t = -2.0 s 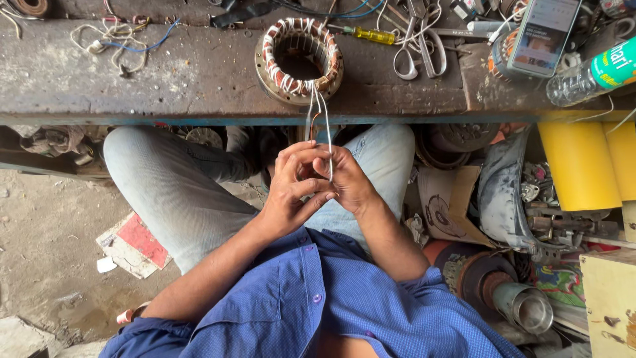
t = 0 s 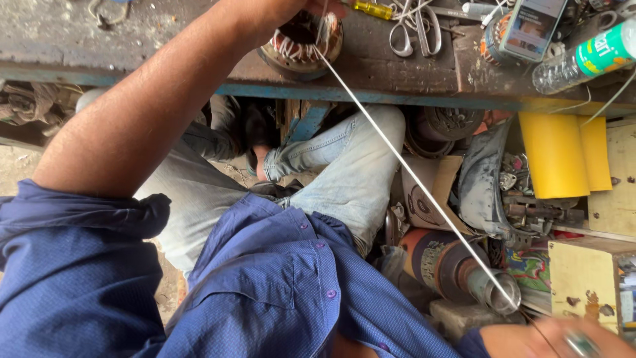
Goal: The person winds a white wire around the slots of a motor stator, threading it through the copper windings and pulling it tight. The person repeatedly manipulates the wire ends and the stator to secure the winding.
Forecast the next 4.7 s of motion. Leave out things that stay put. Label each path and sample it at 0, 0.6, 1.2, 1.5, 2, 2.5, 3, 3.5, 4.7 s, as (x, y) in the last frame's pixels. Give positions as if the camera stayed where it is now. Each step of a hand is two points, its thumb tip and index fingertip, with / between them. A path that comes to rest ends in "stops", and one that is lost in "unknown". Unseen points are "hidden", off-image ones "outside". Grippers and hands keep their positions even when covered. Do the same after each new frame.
white binding cord: (413, 175) (453, 180) (323, 69) (304, 102) (302, 84) (341, 131) (298, 103) (271, 89) (299, 113)
thin copper wire needle: (537, 330) hidden hidden hidden (363, 142) (375, 156) (385, 166) (393, 175) (315, 150)
right hand: (504, 259)/(486, 249) (506, 274)/(491, 264) (501, 258)/(490, 250) (504, 225)/(493, 220) (398, 159)/(392, 151) (363, 162)/(375, 172) (355, 194)/(346, 200) (390, 152)/(388, 159) (319, 161)/(316, 163)

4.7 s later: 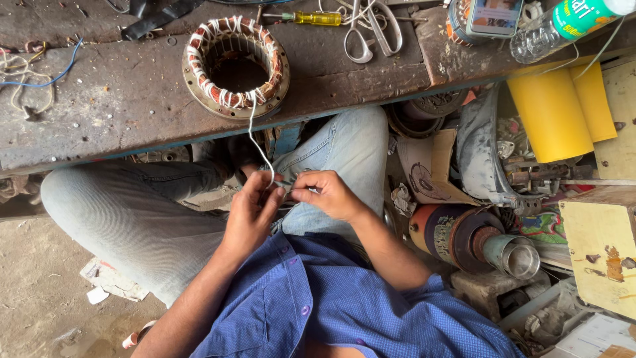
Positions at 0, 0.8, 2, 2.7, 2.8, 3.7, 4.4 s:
white binding cord: (261, 151) (261, 153) (311, 145) (245, 144) (264, 141) (263, 152) (274, 150)
thin copper wire needle: (286, 184) hidden hidden (304, 183) (305, 184) (299, 177) (302, 167)
left hand: (281, 189)/(279, 181) (288, 210)/(280, 188) (221, 187)/(232, 181) (294, 171)/(284, 178) (301, 172)/(292, 177) (272, 162)/(279, 172) (285, 160)/(296, 170)
right hand: (292, 195)/(289, 196) (289, 208)/(292, 207) (346, 145)/(343, 148) (324, 161)/(324, 154) (323, 160)/(323, 151) (313, 182)/(315, 181) (306, 170)/(302, 159)

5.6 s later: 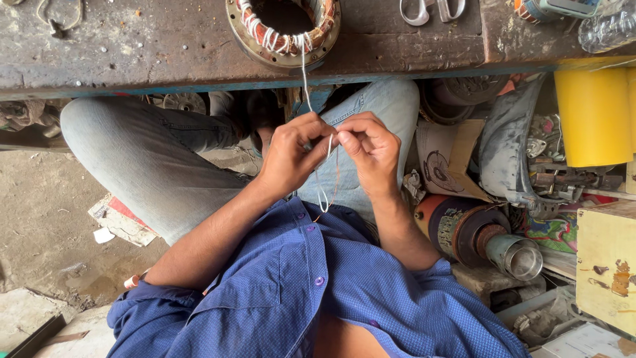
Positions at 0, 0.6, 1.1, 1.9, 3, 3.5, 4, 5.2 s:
white binding cord: (310, 107) (301, 100) (297, 104) (293, 101) (298, 105) (309, 108) (306, 103) (301, 100)
thin copper wire needle: (337, 179) (326, 180) (337, 178) (317, 175) (330, 170) (340, 173) (346, 171) (330, 164)
left hand: (335, 139)/(331, 136) (329, 137)/(329, 132) (334, 137)/(333, 131) (332, 143)/(331, 136) (329, 146)/(326, 140) (331, 138)/(332, 141) (324, 123)/(312, 129) (318, 112)/(330, 129)
right hand: (342, 135)/(341, 130) (344, 130)/(345, 128) (341, 134)/(343, 131) (345, 133)/(346, 130) (343, 139)/(346, 138) (346, 132)/(339, 130) (349, 143)/(345, 133) (333, 129)/(326, 122)

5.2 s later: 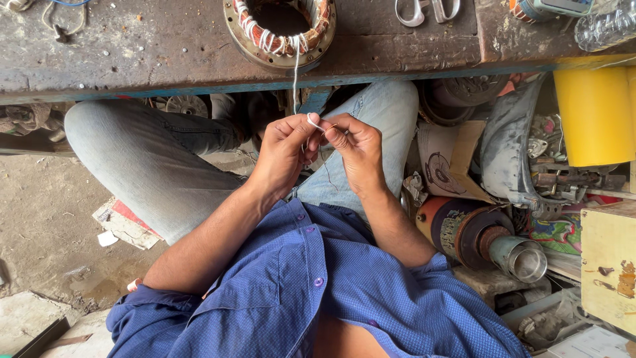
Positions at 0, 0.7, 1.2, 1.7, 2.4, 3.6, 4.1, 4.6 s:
white binding cord: (295, 104) (294, 108) (290, 109) (285, 113) (295, 113) (280, 122) (292, 124) (314, 135)
thin copper wire needle: (326, 167) (335, 171) (334, 172) (326, 174) (329, 158) hidden (308, 165) (322, 128)
left hand: (313, 116)/(324, 132) (321, 139)/(318, 135) (324, 144)/(324, 144) (318, 133)/(321, 140) (322, 139)/(326, 142) (300, 176)/(289, 175) (298, 176)/(290, 174) (308, 180)/(304, 179)
right hand: (328, 133)/(321, 126) (329, 135)/(330, 137) (331, 138)/(332, 141) (330, 140)/(337, 130) (327, 143)/(329, 135) (321, 160)/(319, 157) (336, 162)/(335, 163) (376, 146)/(369, 146)

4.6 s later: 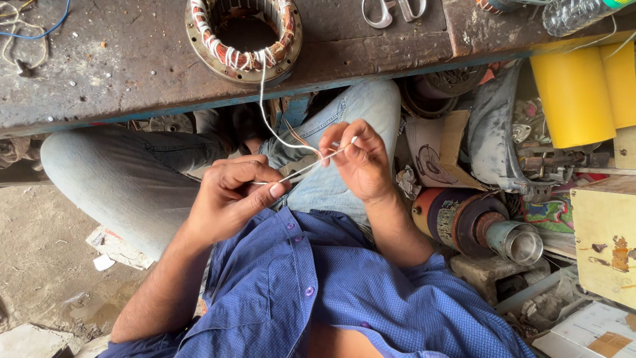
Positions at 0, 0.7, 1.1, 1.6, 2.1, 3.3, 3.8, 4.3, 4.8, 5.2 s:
white binding cord: (288, 144) (286, 149) (261, 119) (239, 115) (245, 122) (252, 84) (266, 77) (261, 82) (249, 114) (252, 114)
thin copper wire needle: (297, 136) (284, 138) (275, 139) (279, 137) hidden hidden hidden hidden hidden hidden
left hand: (285, 190)/(282, 189) (272, 157)/(271, 156) (258, 146)/(256, 147) (266, 149)/(264, 150) (297, 156)/(295, 155) (251, 139)/(265, 126) (268, 125)/(276, 115) (300, 112)/(292, 88) (274, 153)/(270, 150) (263, 167)/(263, 160)
right hand: (352, 149)/(346, 149) (343, 148)/(344, 148) (325, 146)/(322, 143) (327, 140)/(323, 138) (312, 143)/(306, 125) (281, 135)/(267, 120) (294, 120)/(287, 122) (305, 113)/(300, 113) (290, 130)/(283, 130) (282, 143)/(275, 141)

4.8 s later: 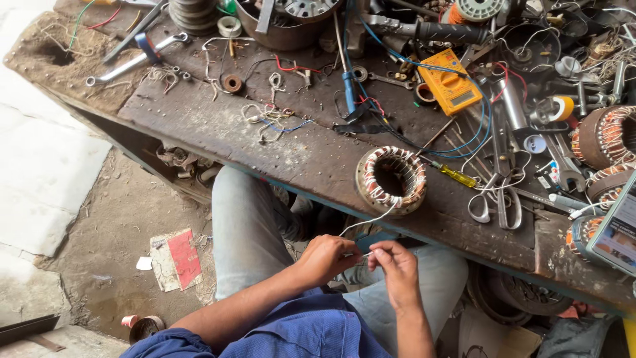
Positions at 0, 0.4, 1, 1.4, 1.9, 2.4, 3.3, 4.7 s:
left hand: (361, 259)/(358, 256) (351, 264)/(352, 259) (346, 253)/(347, 246) (347, 263)/(353, 249) (358, 267)/(358, 268) (354, 260)/(353, 263) (356, 256)/(353, 257) (367, 252)/(367, 254)
right hand: (377, 251)/(371, 248) (367, 256)/(363, 252) (368, 270)/(364, 266) (358, 275)/(355, 270) (359, 271)/(356, 266) (359, 266)/(359, 260) (373, 264)/(376, 261) (377, 256)/(380, 250)

